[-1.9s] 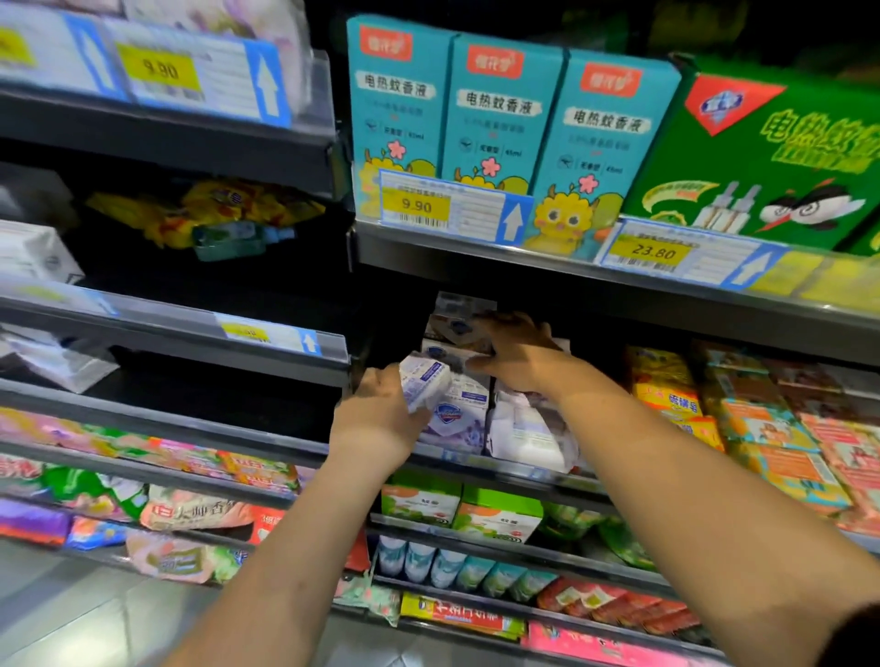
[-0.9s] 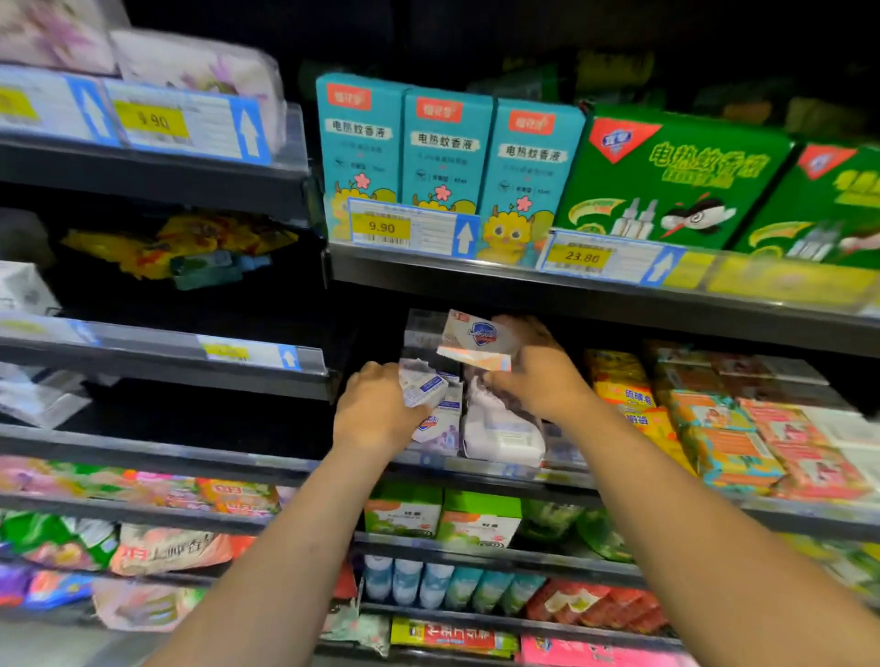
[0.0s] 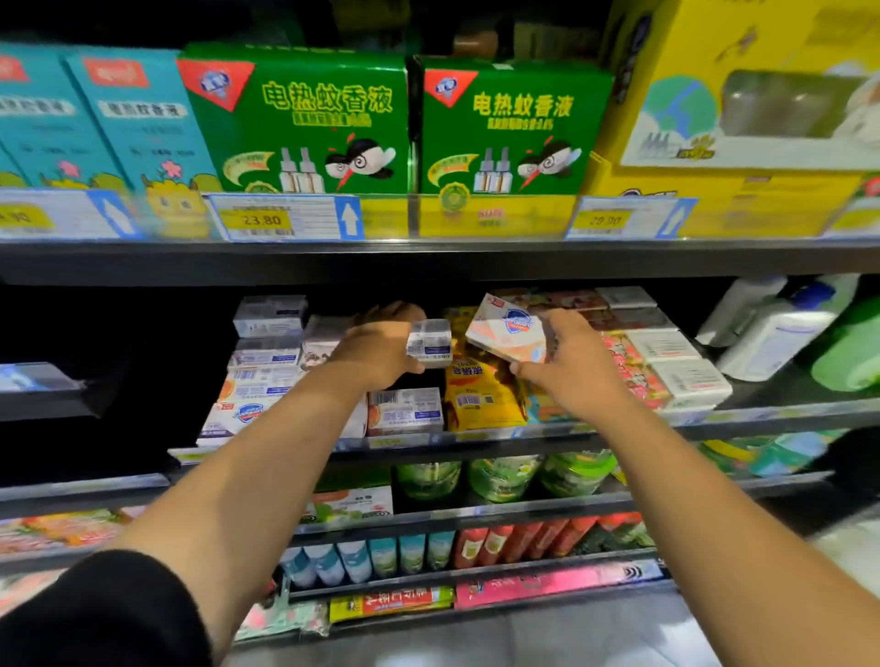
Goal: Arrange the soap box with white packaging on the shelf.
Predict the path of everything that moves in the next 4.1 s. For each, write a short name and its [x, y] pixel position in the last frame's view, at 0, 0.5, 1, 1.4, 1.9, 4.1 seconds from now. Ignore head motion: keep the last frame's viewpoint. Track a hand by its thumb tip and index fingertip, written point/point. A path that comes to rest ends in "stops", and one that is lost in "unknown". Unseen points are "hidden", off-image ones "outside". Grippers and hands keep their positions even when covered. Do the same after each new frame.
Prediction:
white soap box with blue label: [429, 342] [416, 368] [422, 371] [423, 373] [411, 372] [411, 372]
white and orange Safeguard soap box: [506, 330] [498, 339] [483, 330] [455, 318] [399, 312] [395, 341]
left hand: [423, 365]/[421, 315] [410, 390]/[411, 340] [409, 382]/[412, 353] [420, 388]/[411, 357] [389, 370]/[367, 319] [402, 376]/[370, 327]
right hand: [514, 365]/[527, 320] [503, 375]/[508, 325] [489, 365]/[502, 346] [471, 346]/[499, 358] [408, 337]/[414, 318] [442, 335]/[453, 343]

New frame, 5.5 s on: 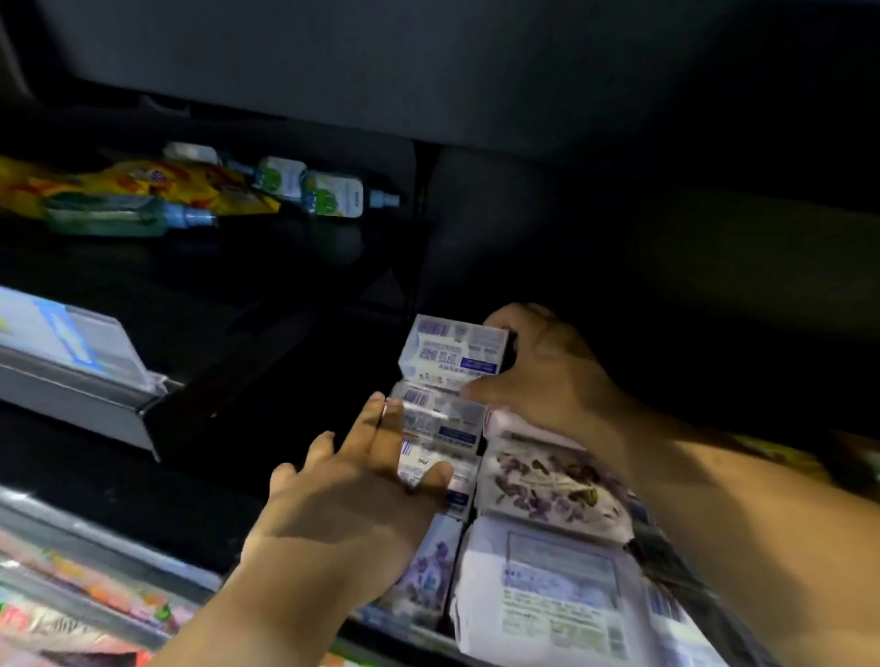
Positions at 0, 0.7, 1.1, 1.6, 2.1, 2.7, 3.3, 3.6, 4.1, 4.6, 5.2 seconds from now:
white soap box with blue label: [452, 352] [673, 389] [659, 402] [643, 416] [654, 431] [654, 431] [654, 431] hidden hidden hidden hidden
white soap box with orange mark: hidden [457, 368] [452, 374] [450, 367] [467, 319] [620, 371] [643, 403] [645, 401] [661, 408] stops
white and lilac soap box: [440, 417] [440, 417] [440, 417] [440, 417] [440, 417] [440, 417] [440, 417] [440, 417] [440, 417] [428, 415] [421, 419]
left hand: [433, 490]/[419, 427] [484, 383]/[445, 343] [466, 410]/[464, 359] [460, 411]/[436, 334] [480, 353]/[442, 291] [593, 408]/[527, 283] [439, 446]/[413, 399] [428, 462]/[397, 432] [412, 464]/[383, 408] [391, 458]/[385, 446] [418, 462]/[369, 430]
right hand: [460, 391]/[481, 336] [668, 439]/[707, 371] unknown

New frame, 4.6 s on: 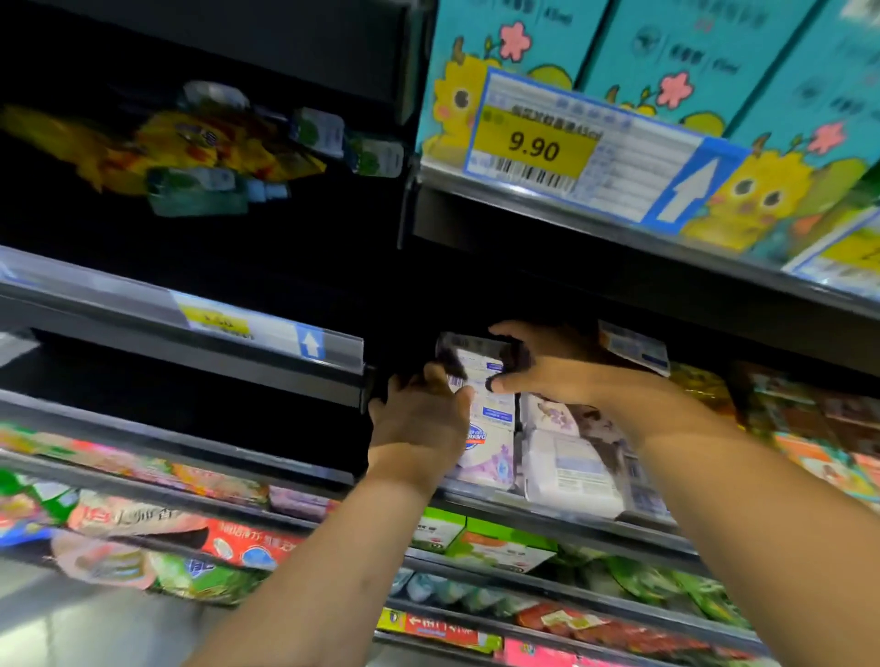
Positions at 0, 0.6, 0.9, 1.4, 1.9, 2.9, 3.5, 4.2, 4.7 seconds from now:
white and lilac soap box: [478, 360] [475, 363] [474, 353] [592, 403] [599, 411] [656, 406] [649, 393] [642, 378] [642, 378]
white soap box with orange mark: [492, 407] [492, 407] [492, 407] [492, 407] [485, 390] [595, 347] [674, 402] [663, 442] [652, 431]
left hand: [457, 392]/[441, 381] [481, 396]/[434, 371] [481, 393]/[434, 367] [494, 425]/[440, 348] [481, 426]/[472, 355] [628, 380]/[557, 332] [690, 435]/[662, 369] [674, 458]/[642, 408] [641, 434]/[597, 342]
right hand: [491, 385]/[491, 325] [488, 408]/[483, 318] [482, 365]/[485, 320] [619, 386]/[631, 391] [602, 443]/[643, 388] [689, 415]/[690, 411] [727, 480]/[731, 419] [733, 525]/[724, 416] [688, 475]/[675, 407]

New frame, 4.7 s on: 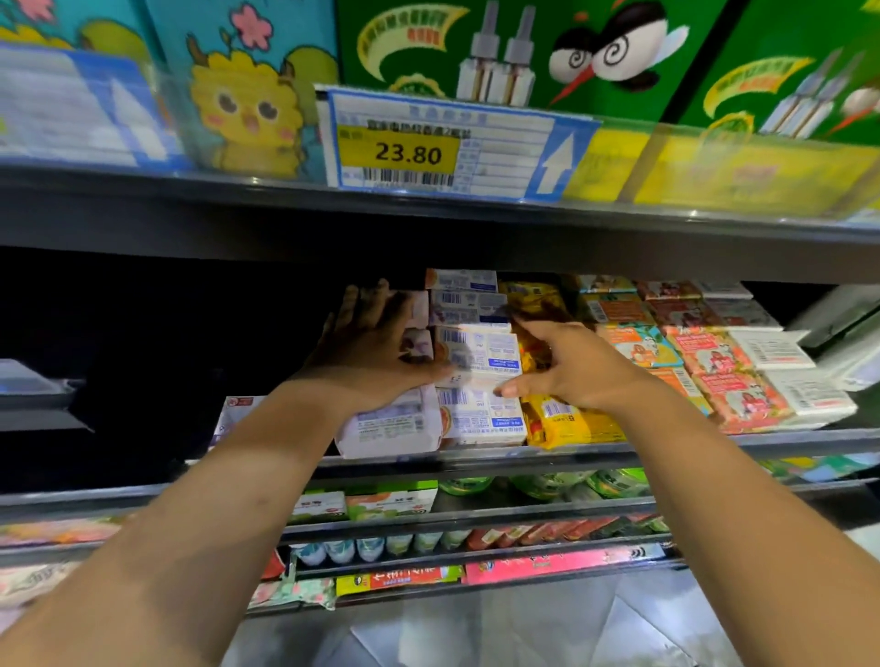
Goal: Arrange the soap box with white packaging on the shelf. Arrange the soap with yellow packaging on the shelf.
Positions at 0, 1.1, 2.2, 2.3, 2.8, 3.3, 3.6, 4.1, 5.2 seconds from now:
lavender Safeguard soap box: [236, 417] [236, 417] [247, 415] [241, 391] [436, 365] [614, 407] [648, 399] [706, 419] [706, 419]
yellow sulfur soap packet: [571, 419] [571, 419] [571, 419] [571, 419] [571, 419] [571, 419] [598, 414] [627, 408] [719, 461]
left hand: [451, 364]/[407, 284] [372, 345]/[369, 313] [302, 428]/[297, 353] [297, 406]/[275, 345] [445, 377]/[403, 293] [530, 426]/[507, 365] [518, 416]/[504, 378] [524, 424]/[499, 382] [631, 504]/[661, 398]
right hand: [494, 391]/[498, 328] [413, 457]/[430, 332] [458, 404]/[467, 342] [461, 405]/[469, 339] [543, 414]/[544, 373] [590, 431]/[577, 374] [587, 434]/[585, 377] [610, 433]/[614, 387] [664, 412]/[646, 403]

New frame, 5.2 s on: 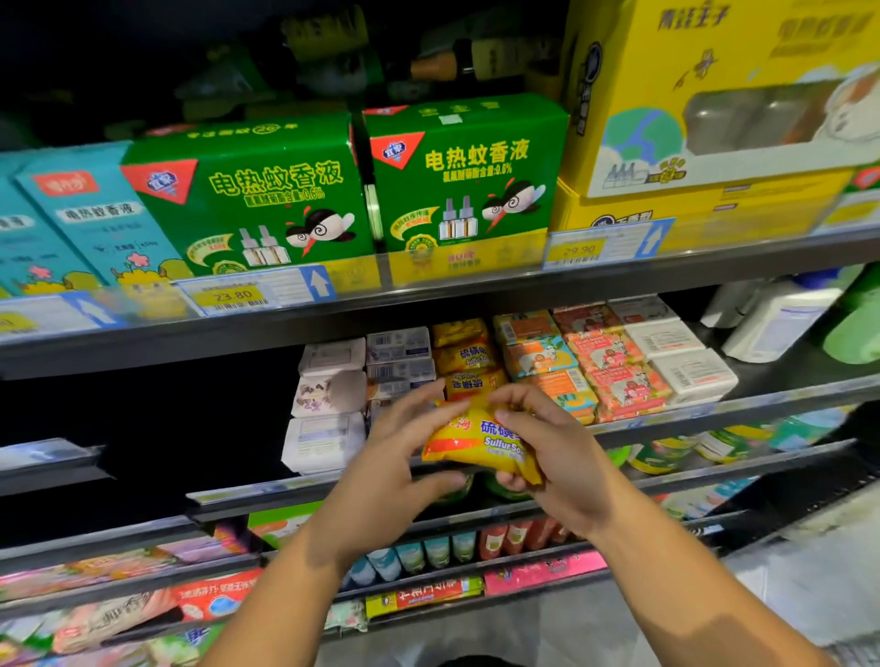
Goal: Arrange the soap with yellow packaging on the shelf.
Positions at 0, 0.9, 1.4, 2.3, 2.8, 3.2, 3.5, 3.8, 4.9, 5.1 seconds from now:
yellow sulfur soap packet: [481, 440] [462, 445] [473, 448] [475, 450] [470, 456] [435, 442] [398, 438] [323, 429] [246, 469] [244, 470]
left hand: [467, 481]/[474, 402] [441, 447]/[438, 414] [460, 497]/[446, 411] [502, 459]/[468, 408] [476, 479]/[465, 432] [405, 425]/[399, 431] [371, 433]/[365, 422] [327, 447]/[303, 432] [257, 467]/[270, 452] [258, 486]/[272, 448]
right hand: [493, 411]/[483, 406] [505, 395]/[467, 415] [488, 426]/[482, 416] [462, 499]/[463, 446] [465, 475]/[475, 408] [456, 428]/[450, 437] [432, 425]/[426, 416] [361, 390]/[359, 393] [276, 433]/[308, 398] [276, 435]/[300, 396]

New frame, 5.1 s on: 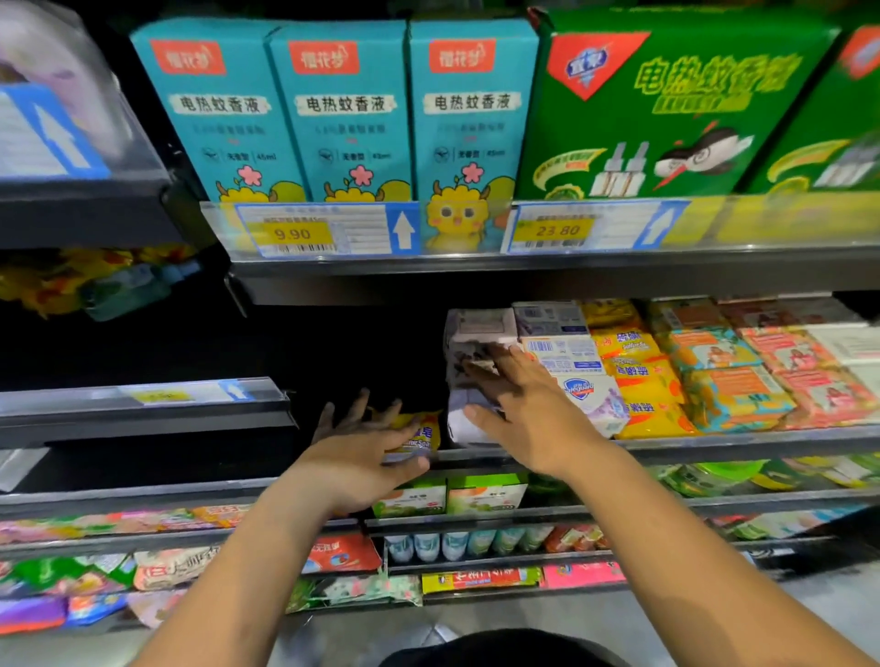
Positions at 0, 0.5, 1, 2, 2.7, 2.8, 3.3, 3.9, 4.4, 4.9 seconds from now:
yellow sulfur soap packet: [643, 380] [643, 380] [636, 378] [656, 412] [608, 450] [612, 446] [602, 456] [607, 457] [577, 463] [608, 466]
left hand: [428, 453]/[425, 415] [574, 395]/[565, 361] [604, 389]/[579, 344] [650, 436]/[642, 391] [606, 482]/[615, 417] [617, 462]/[606, 417] [615, 499]/[602, 423] [621, 521]/[573, 411] [588, 460]/[539, 437] [642, 495]/[583, 417]
right hand: [464, 402]/[463, 363] [650, 395]/[647, 362] [655, 401]/[647, 346] [666, 424]/[671, 380] [624, 416]/[624, 415] [654, 408]/[612, 421] [623, 432]/[619, 421] [624, 436]/[623, 420] [620, 493]/[595, 440] [629, 500]/[626, 422]

